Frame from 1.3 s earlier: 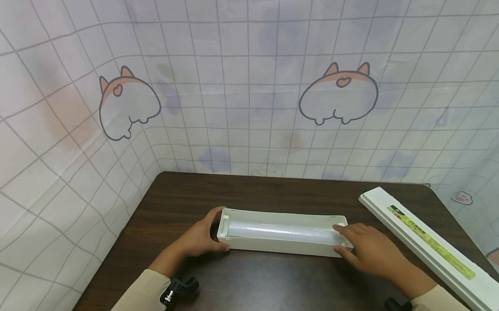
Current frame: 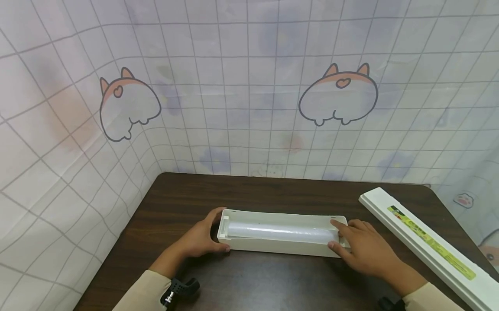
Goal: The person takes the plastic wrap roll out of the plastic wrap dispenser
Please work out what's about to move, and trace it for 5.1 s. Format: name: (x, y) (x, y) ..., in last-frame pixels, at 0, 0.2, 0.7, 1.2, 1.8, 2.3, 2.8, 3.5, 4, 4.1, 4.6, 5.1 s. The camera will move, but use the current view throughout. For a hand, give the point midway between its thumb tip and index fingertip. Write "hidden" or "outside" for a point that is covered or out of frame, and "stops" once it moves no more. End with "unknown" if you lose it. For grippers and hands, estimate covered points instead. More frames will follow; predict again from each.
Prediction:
right hand: (326, 229) (326, 227) (325, 225) (322, 225) (323, 226) (319, 225) (313, 226) (307, 224) (304, 224) (303, 224) (298, 225) (295, 226)

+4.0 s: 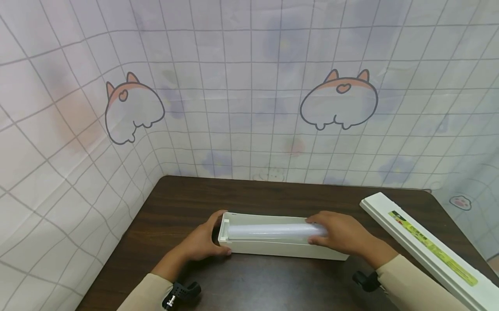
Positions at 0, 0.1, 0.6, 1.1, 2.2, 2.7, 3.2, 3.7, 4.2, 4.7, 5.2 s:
plastic wrap roll: (287, 232) (287, 232) (286, 231) (286, 231) (292, 226) (298, 221) (306, 218) (313, 216) (319, 214) (325, 214) (334, 212)
right hand: (305, 228) (304, 228) (299, 229) (296, 229) (307, 228) (317, 225) (326, 224) (332, 223) (337, 223) (344, 223) (353, 223)

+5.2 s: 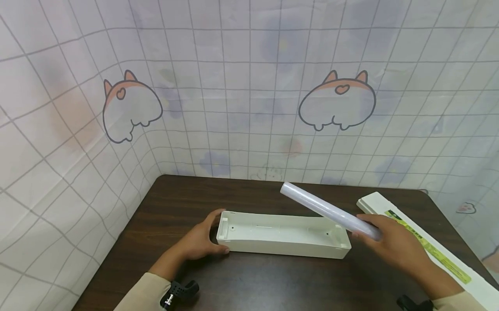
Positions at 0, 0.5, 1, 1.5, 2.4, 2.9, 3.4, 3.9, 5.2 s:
plastic wrap roll: (331, 212) (339, 213) (349, 213) (356, 213) (366, 215) (373, 217) (379, 221) (381, 223) (379, 228)
right hand: (351, 223) (357, 224) (366, 228) (372, 230) (383, 233) (389, 234) (396, 237) (397, 239) (395, 244)

